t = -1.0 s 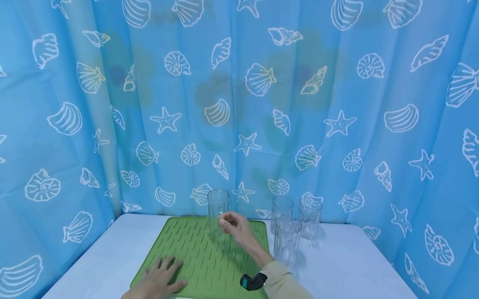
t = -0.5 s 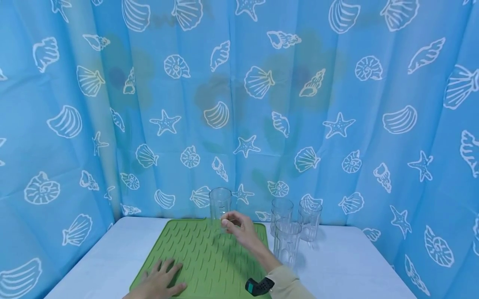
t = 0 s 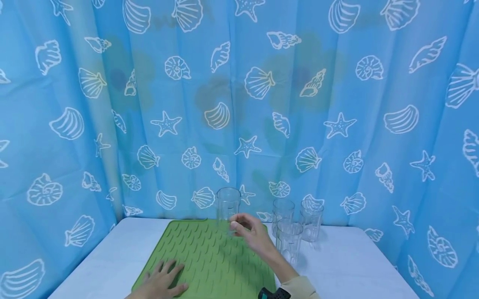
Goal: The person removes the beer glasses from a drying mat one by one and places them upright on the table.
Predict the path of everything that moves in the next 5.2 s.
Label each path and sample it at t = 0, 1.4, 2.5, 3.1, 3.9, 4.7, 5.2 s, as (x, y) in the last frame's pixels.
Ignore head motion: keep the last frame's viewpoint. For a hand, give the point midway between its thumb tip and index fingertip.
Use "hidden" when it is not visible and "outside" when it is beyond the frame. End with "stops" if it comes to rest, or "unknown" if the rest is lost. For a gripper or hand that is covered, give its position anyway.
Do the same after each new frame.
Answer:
clear glass beer mug: (228, 210) (246, 209) (256, 206) (257, 206) (255, 206) (251, 203) (251, 207)
left hand: (192, 270) (193, 271) (208, 243) (237, 203) (241, 203) (236, 199) (237, 200)
right hand: (235, 219) (256, 220) (273, 214) (273, 214) (272, 214) (278, 209) (270, 208)

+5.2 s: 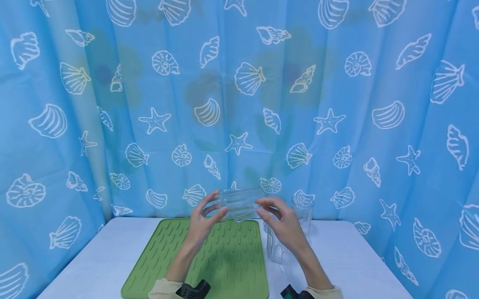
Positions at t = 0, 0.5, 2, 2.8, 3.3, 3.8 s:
clear glass beer mug: (242, 204) (242, 205) (244, 209) (276, 203) (295, 208) (309, 211)
left hand: (228, 197) (228, 198) (233, 201) (217, 224) (203, 244) (190, 257)
right hand: (261, 205) (245, 215) (252, 222) (290, 219) (306, 222) (319, 225)

